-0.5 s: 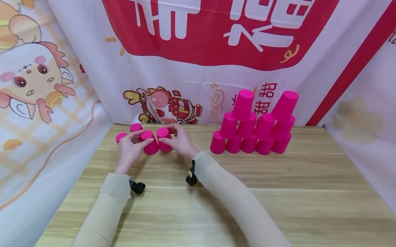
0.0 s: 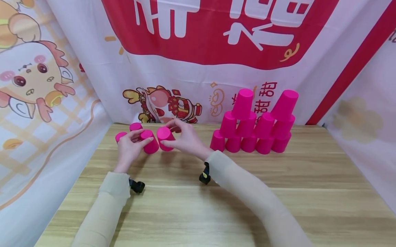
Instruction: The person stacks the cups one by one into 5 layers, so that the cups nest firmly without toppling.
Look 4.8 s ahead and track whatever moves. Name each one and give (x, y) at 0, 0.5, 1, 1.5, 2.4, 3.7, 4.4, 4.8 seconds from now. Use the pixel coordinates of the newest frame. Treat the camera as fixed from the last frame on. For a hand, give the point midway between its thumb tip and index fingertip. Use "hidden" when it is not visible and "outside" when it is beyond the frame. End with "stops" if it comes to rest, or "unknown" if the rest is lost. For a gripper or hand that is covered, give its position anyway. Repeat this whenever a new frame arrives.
pink plastic cup: (165, 139) (173, 144) (191, 148) (217, 147) (275, 116) (264, 101) stops
pink plastic cup: (149, 141) (149, 141) (149, 141) (149, 142) (149, 142) (149, 142) (154, 144) (169, 127)
left hand: (146, 133) (145, 133) (146, 133) (146, 133) (145, 133) (145, 133) (150, 140) (166, 125)
right hand: (160, 134) (168, 139) (188, 143) (216, 140) (280, 107) (266, 91) stops

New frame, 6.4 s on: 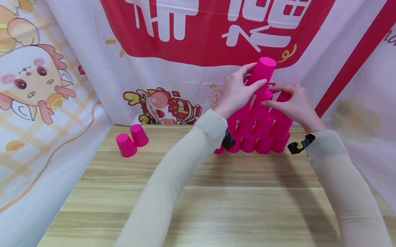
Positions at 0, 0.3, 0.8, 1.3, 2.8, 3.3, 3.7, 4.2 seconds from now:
left hand: (258, 72) (255, 74) (252, 76) (247, 79) (127, 119) (125, 128) (129, 127) (134, 132)
right hand: (264, 95) (264, 95) (265, 95) (273, 88) (216, 138) (202, 147) (201, 148) (196, 148)

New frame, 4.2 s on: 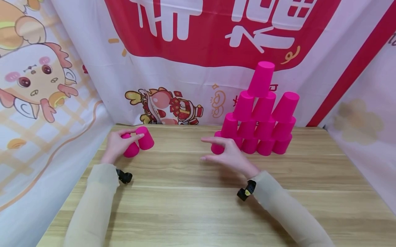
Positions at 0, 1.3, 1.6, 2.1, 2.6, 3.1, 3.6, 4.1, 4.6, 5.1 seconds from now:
pink plastic cup: (145, 138) (151, 142) (152, 142) (153, 143) (157, 146) (161, 143) (179, 140) (214, 131) (253, 123) (300, 94)
pink plastic cup: (130, 146) (134, 151) (137, 151) (138, 151) stops
left hand: (136, 131) (131, 144) (133, 144) stops
right hand: (198, 148) (149, 138) (147, 137) (148, 137) (152, 138) (156, 137) (174, 132) (212, 123) (256, 112) (308, 82)

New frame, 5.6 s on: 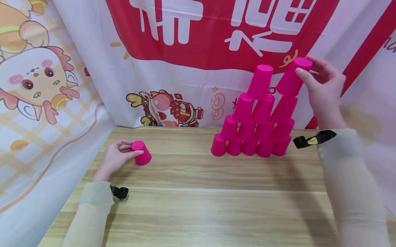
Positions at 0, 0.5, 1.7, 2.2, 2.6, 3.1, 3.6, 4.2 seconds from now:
pink plastic cup: (294, 77) (286, 81) (283, 84) stops
pink plastic cup: (141, 152) (146, 136) (236, 64) (282, 32) (281, 44) (280, 49) stops
left hand: (136, 146) (139, 129) (230, 53) (278, 19) (278, 30) (278, 34) (273, 43) (214, 59)
right hand: (300, 64) (290, 70) (286, 77) (284, 82) (282, 84) (282, 85) (285, 85) (305, 98)

